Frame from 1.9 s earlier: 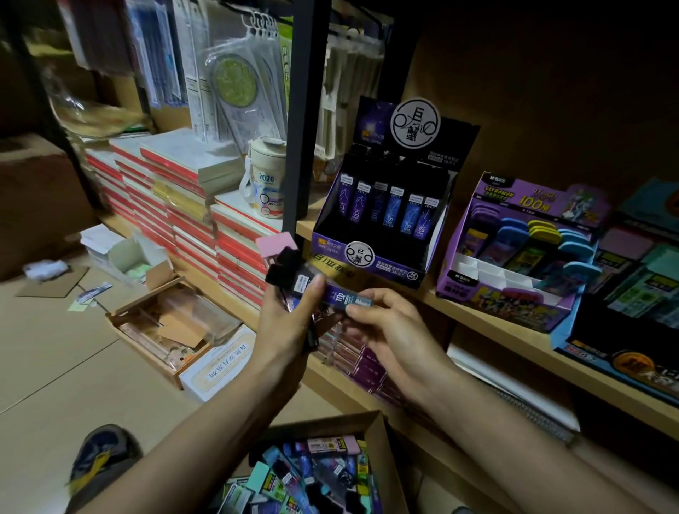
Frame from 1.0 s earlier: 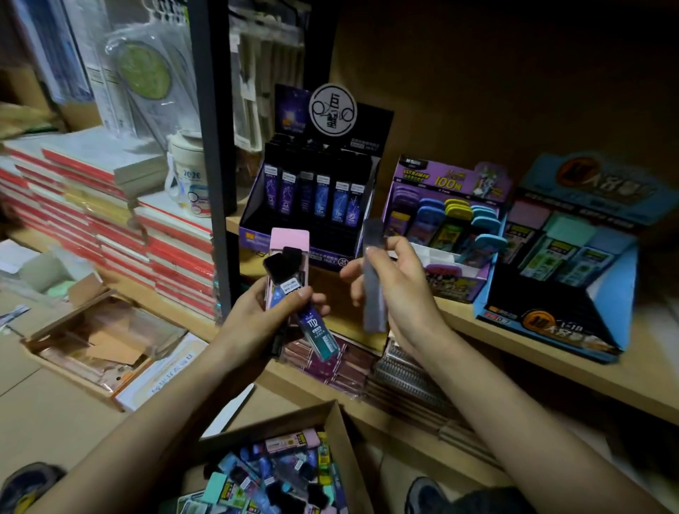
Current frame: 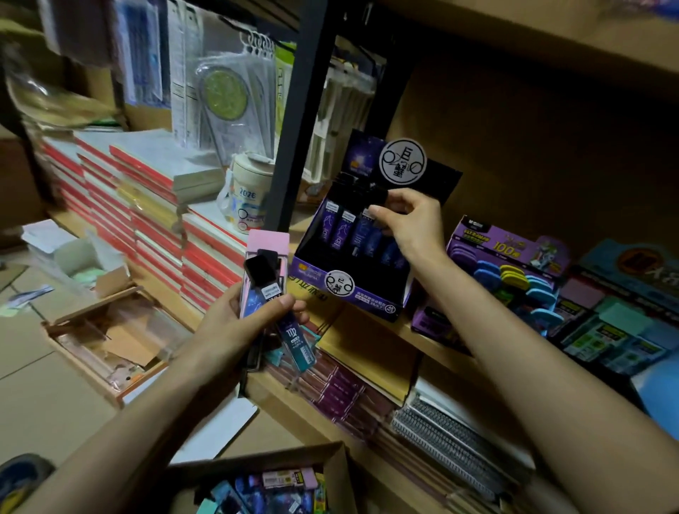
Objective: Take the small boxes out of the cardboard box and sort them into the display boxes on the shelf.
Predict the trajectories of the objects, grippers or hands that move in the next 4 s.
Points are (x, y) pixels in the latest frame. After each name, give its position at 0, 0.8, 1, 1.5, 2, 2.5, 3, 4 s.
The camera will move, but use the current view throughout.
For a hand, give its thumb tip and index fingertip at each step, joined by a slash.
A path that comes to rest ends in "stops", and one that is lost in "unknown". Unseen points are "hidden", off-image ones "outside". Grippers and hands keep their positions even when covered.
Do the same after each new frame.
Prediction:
purple-teal lead case with black cap: (284, 320) (308, 343) (326, 375) (386, 283) (376, 238) stops
blue lead case with black cap: (254, 302) (282, 311) (307, 329) (304, 323) (285, 314) (283, 313) (361, 373) (403, 246)
wide pink lead case: (267, 272) (309, 284) (339, 304) (333, 306) (312, 300) (311, 301) (394, 368) (338, 337)
left hand: (286, 301)/(285, 286) (320, 317)/(320, 297) (345, 345)/(348, 326) (331, 327)/(336, 308) (314, 310)/(318, 304) (309, 299)/(318, 302) (396, 386)/(388, 381) (332, 329)/(348, 332)
right hand: (367, 208)/(376, 197) (338, 289)/(330, 305) (338, 308)/(326, 309) (408, 251)/(411, 265) (386, 211)/(390, 215) (371, 223)/(395, 246) (373, 350)/(380, 330) (410, 217)/(420, 207)

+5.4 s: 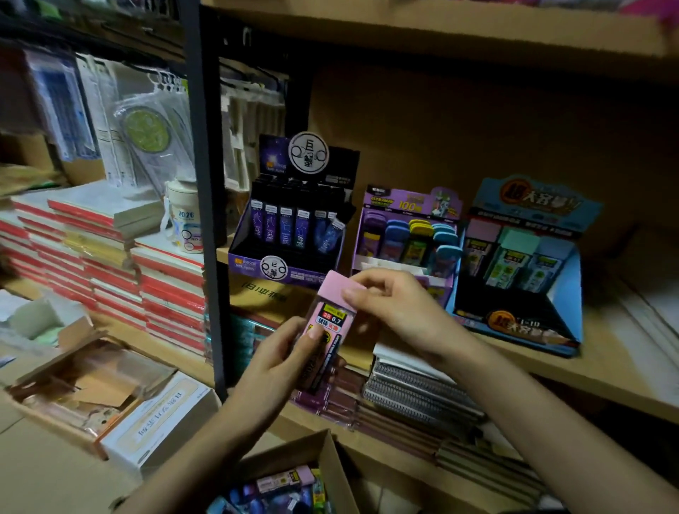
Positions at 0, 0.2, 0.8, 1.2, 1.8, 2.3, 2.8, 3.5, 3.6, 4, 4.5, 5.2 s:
blue lead case with black cap: (332, 233) (332, 233) (332, 233) (332, 233) (332, 233) (332, 233) (317, 231) stops
wide pink lead case: (326, 329) (372, 312) (480, 238) (474, 250) (476, 257) (481, 250) stops
left hand: (318, 331)/(334, 327) (369, 324)/(373, 324) (446, 310)/(425, 286) (435, 305)/(423, 284) (384, 290)/(383, 261) (270, 287)/(263, 257) (265, 280)/(266, 246) (251, 480)/(245, 464) outside outside outside outside
right hand: (342, 294)/(336, 299) (396, 288)/(394, 284) (504, 218)/(501, 208) (494, 231)/(494, 215) (474, 215)/(466, 200) (355, 219)/(350, 205) (334, 204)/(315, 188) (315, 420)/(312, 424) (319, 469)/(317, 474) outside outside outside

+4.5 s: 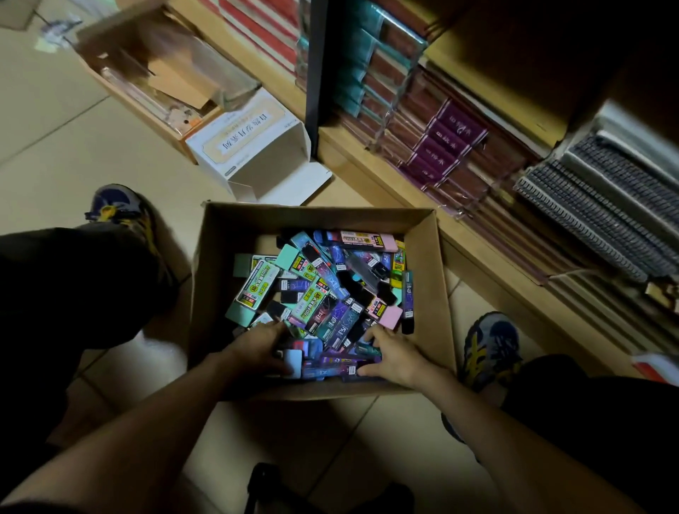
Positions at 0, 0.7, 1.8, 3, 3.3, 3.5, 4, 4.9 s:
green lead case with black cap: hidden (360, 335) (503, 235) outside outside outside outside outside
blue-pink lead case with black cap: hidden hidden (372, 159) outside outside outside outside outside
purple cartoon lead case: hidden hidden (384, 211) outside outside outside outside outside
wide light-blue lead case: (278, 362) (292, 317) (377, 233) outside outside outside outside outside
blue-capped cartoon lead case with red label: hidden hidden (355, 88) outside hidden hidden hidden hidden
left hand: (289, 367)/(289, 334) (306, 310)/(304, 304) (399, 121)/(399, 124) outside outside outside unknown
right hand: (356, 370)/(365, 340) (366, 357)/(365, 345) (499, 204)/(473, 189) outside unknown

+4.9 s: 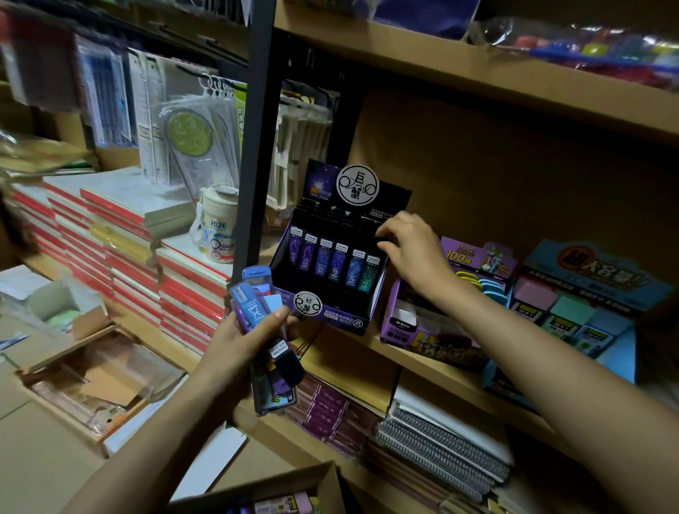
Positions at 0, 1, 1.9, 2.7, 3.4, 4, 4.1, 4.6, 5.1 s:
blue-pink lead case with black cap: (266, 333) (283, 317) (301, 246) (290, 247) stops
purple cartoon lead case: (275, 373) (263, 352) (225, 327) (237, 325) (356, 314) (432, 287) (424, 291) (415, 290) (413, 288)
wide light-blue lead case: (272, 388) (268, 385) (200, 363) (215, 361) (299, 370) (306, 371) (305, 371) (308, 373) (314, 370)
blue-capped cartoon lead case with red label: (259, 284) (233, 314) (189, 283) (201, 277) (283, 301) (291, 302) (291, 303) (295, 303) (293, 296)
left hand: (283, 311)/(287, 305) (268, 328)/(280, 326) (223, 301)/(231, 301) (233, 299)/(241, 305) (308, 313)/(317, 313) (304, 314)/(316, 313) (303, 314)/(314, 312) (304, 315)/(315, 313) (310, 312)/(320, 306)
right hand: (380, 241)/(379, 231) (306, 326)/(305, 331) (297, 224)/(302, 214) (286, 244)/(288, 227) (382, 314)/(380, 305) (442, 276)/(436, 261) (429, 280)/(425, 257) (413, 281)/(426, 255) (310, 369)/(320, 369)

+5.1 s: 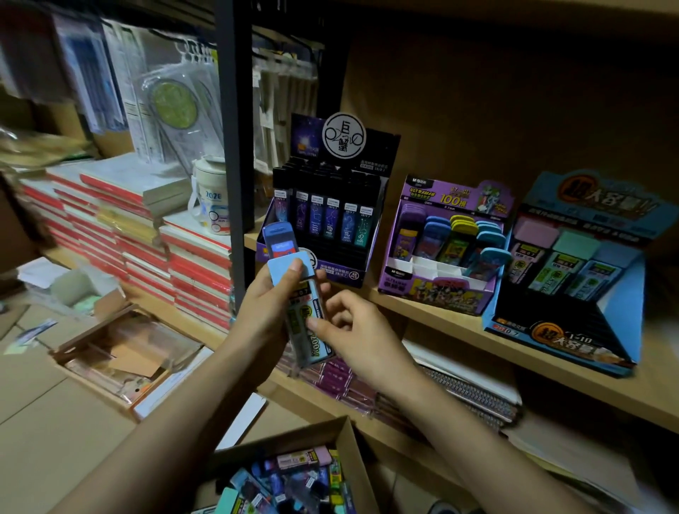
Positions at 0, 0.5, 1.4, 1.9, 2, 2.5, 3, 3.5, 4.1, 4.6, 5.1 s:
wide light-blue lead case: (302, 309) (356, 292) (625, 268) (576, 266) (577, 265) (570, 267) (575, 278) (593, 272) stops
blue-capped cartoon lead case with red label: (282, 248) (329, 274) (465, 316) (453, 319) (455, 326) (471, 335) (486, 330) (474, 326) (455, 220) (432, 238) (432, 238)
left hand: (300, 261)/(312, 257) (356, 291)/(354, 269) (475, 313)/(487, 319) (466, 318)/(473, 316) (468, 321)/(476, 321) (490, 330)/(493, 326) (495, 318)/(508, 325) (471, 341)/(465, 334) (400, 273)/(380, 233) (388, 275)/(371, 246) (345, 358)/(341, 353)
right hand: (304, 315)/(314, 315) (367, 294)/(368, 298) outside (620, 269)/(632, 247) (620, 268)/(637, 239) (610, 273)/(618, 246) (610, 262)/(604, 245) (486, 299)/(481, 292) (470, 198)/(468, 197) (441, 222)/(444, 206) (413, 317)/(407, 304)

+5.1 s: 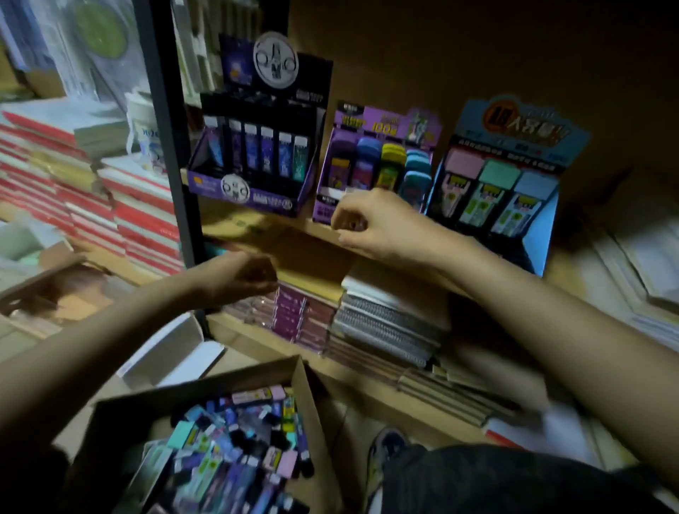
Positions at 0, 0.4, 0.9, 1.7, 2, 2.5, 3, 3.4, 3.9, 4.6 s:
blue-pink lead case with black cap: hidden hidden (258, 508) (264, 508) (272, 511) (283, 488) (281, 466) (295, 419) (296, 392) (299, 252)
bunch of slim black-capped lead cases: hidden hidden (232, 495) (242, 494) (246, 502) (258, 485) (250, 473) (261, 451) (260, 404) (216, 248)
left hand: (276, 283)/(275, 280) (213, 459)/(203, 444) (217, 495)/(192, 485) (247, 492)/(227, 478) (247, 492)/(231, 485) (259, 471)/(254, 472) (253, 454)/(262, 462) (266, 440)/(268, 444) (273, 394)/(280, 390) (237, 242)/(241, 246)
right hand: (335, 236)/(332, 227) (289, 424)/(289, 418) (263, 500)/(279, 499) (249, 487)/(252, 490) (249, 493)/(253, 490) (264, 478)/(266, 470) (260, 464)/(260, 456) (274, 417)/(275, 410) (276, 379)/(271, 376) (297, 236)/(293, 226)

